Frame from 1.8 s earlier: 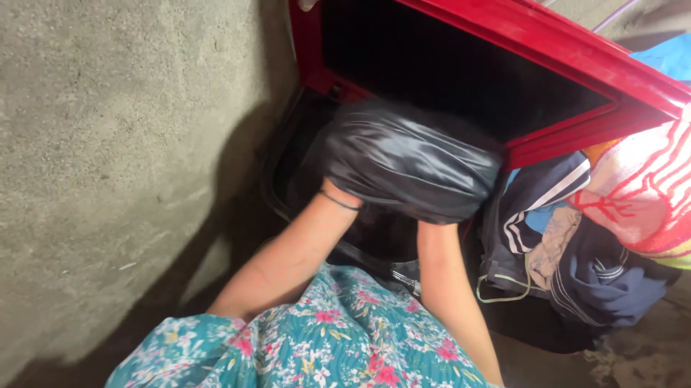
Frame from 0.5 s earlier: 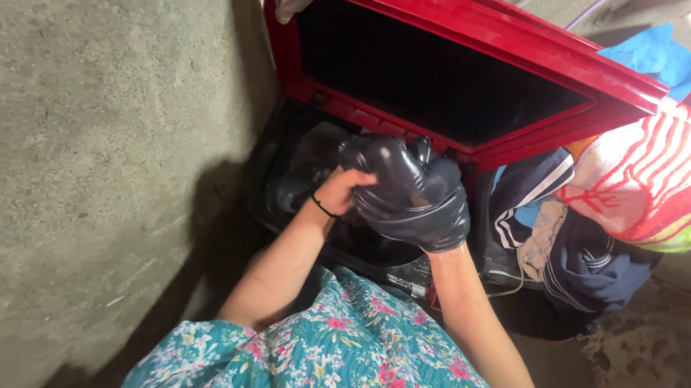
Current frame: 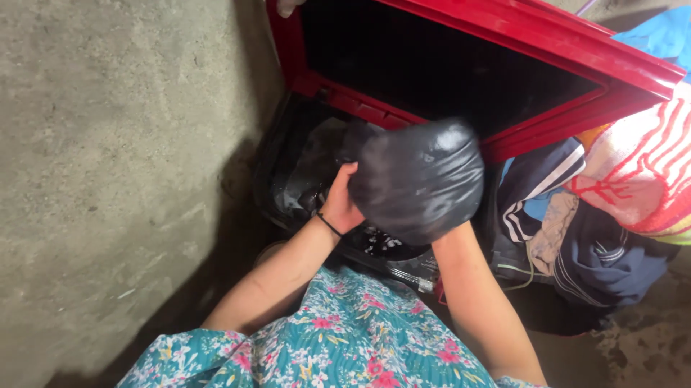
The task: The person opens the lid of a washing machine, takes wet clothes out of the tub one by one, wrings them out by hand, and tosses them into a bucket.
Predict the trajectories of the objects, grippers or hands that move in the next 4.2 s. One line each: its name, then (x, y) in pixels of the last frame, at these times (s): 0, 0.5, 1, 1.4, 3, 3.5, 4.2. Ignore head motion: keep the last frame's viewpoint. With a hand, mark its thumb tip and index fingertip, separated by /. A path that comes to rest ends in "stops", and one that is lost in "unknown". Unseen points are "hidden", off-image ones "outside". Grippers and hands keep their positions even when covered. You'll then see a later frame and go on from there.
black wet garment: (416, 181) (408, 204) (415, 188) (385, 186) (388, 195) (488, 238) outside
left hand: (353, 166)/(383, 166) (365, 156)/(401, 164) (363, 137)/(376, 130) (324, 127)/(334, 126) (394, 260)/(396, 260) (494, 245)/(506, 220) outside
right hand: (432, 152)/(425, 137) (429, 172)/(421, 150) (443, 169)/(431, 150) (422, 234)/(412, 192) (400, 158)/(406, 160) (482, 255)/(457, 236) outside

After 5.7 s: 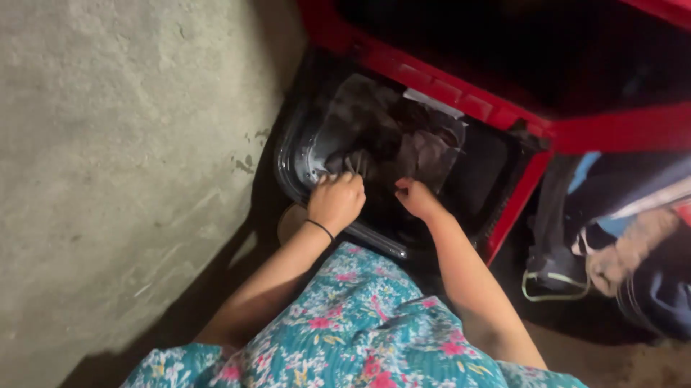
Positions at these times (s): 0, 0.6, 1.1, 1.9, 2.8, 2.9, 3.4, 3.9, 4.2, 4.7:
pale pink-beige garment: (424, 154) (424, 154) (417, 156) (421, 188) (509, 207) (538, 199) (629, 174) (614, 185) (439, 133) (436, 148)
left hand: (359, 187)/(354, 188) (357, 184)/(350, 187) (359, 184)/(352, 187) (417, 217)/(406, 191) (370, 153)/(364, 152) (373, 152)/(366, 146) (489, 231)/(513, 131) (444, 128)/(456, 118) (435, 96)/(454, 99) (443, 117)/(464, 102)
right hand: (397, 195)/(397, 185) (370, 179)/(370, 174) (397, 196)/(409, 198) (438, 217)/(446, 216) outside outside outside outside (459, 230)/(525, 163) (393, 189)/(408, 144)

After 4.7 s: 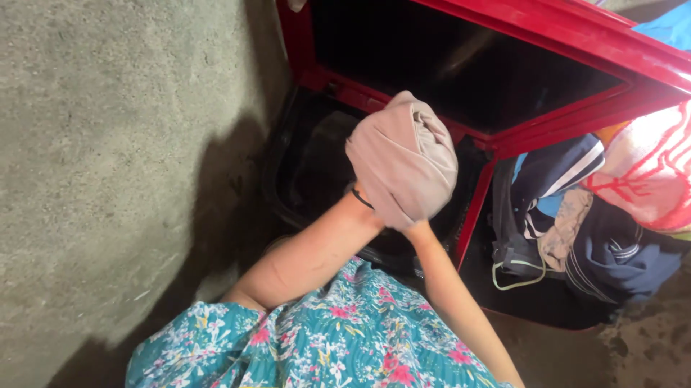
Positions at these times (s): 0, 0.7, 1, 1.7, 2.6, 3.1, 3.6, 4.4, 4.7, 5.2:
pale pink-beige garment: (404, 160) (441, 171) (426, 173) (423, 189) (415, 199) (418, 206) (411, 244) outside outside outside
left hand: (407, 125)/(421, 114) (362, 202)/(365, 186) (375, 157)/(408, 168) (385, 156)/(402, 140) (417, 250)/(436, 241) (399, 208)/(412, 199) (465, 184)/(464, 192) outside outside (489, 309)/(490, 310)
right hand: (372, 195)/(382, 156) (475, 147)/(478, 118) (433, 165)/(425, 135) (447, 184)/(431, 154) (380, 176)/(386, 149) (411, 162)/(413, 149) (505, 314)/(475, 271) outside outside (533, 352)/(526, 344)

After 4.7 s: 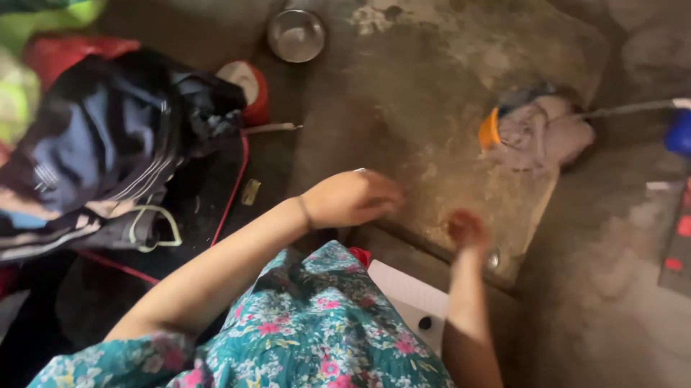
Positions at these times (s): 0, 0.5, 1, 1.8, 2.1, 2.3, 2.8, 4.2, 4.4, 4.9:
grey-mauve garment: hidden hidden hidden hidden (144, 314) (35, 357) outside outside (53, 329) (50, 352)
left hand: (391, 210)/(400, 204) (169, 278)/(178, 270) outside outside outside (97, 378)/(88, 387) (99, 304)/(60, 297) outside (30, 370)/(25, 363) (31, 333)/(56, 304)
right hand: (468, 209)/(462, 207) (232, 225)/(225, 229) (145, 309)/(137, 305) (222, 305)/(221, 291) (142, 314)/(140, 303) (23, 343)/(22, 332) outside (54, 305)/(57, 291) (38, 310)/(18, 284) (12, 387)/outside

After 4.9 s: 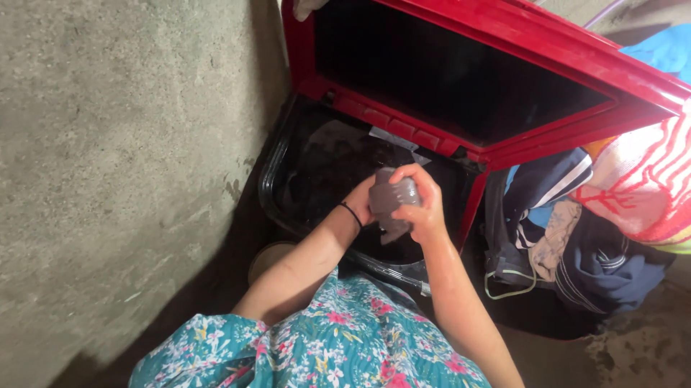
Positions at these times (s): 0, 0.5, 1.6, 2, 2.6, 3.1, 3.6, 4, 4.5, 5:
grey-mauve garment: (393, 200) (418, 191) (423, 175) (435, 185) (409, 209) (492, 211) outside outside outside hidden
left hand: (390, 167)/(405, 176) (379, 164)/(405, 168) (389, 158)/(398, 136) (434, 230)/(449, 221) (421, 259)/(428, 258) (418, 255)/(429, 255) outside/(678, 387) outside (524, 321)/(525, 320) (331, 208)/(324, 207)
right hand: (399, 210)/(399, 178) (444, 179)/(425, 168) (462, 180)/(423, 161) (427, 153)/(403, 165) (383, 194)/(387, 199) (428, 174)/(419, 179) outside outside (500, 312)/(499, 302) (379, 228)/(380, 219)

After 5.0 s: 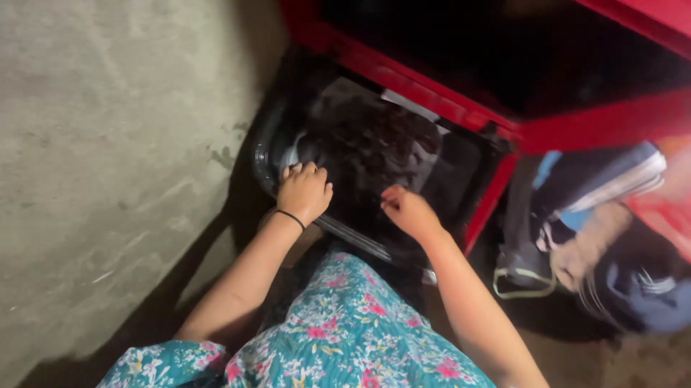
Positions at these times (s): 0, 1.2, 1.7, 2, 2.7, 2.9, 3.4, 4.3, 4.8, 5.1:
rust-brown garment: hidden (388, 172) (545, 151) (597, 169) (453, 129) (460, 139) (433, 153) (422, 162) (406, 171) (411, 184)
left hand: (332, 185)/(325, 183) (356, 196)/(340, 160) (416, 201)/(408, 168) (402, 166)/(401, 147) (451, 119)/(470, 124) (424, 97)/(463, 97) (335, 177)/(337, 163) (363, 127)/(392, 107) (416, 212)/(441, 203) (414, 221)/(437, 205)
right hand: (384, 207)/(387, 197) (393, 187)/(410, 173) (560, 209)/(649, 149) outside (380, 174)/(398, 148) (380, 163)/(399, 137) (485, 125)/(489, 108) (462, 170)/(451, 139) (399, 132)/(390, 123) (387, 134)/(387, 127)

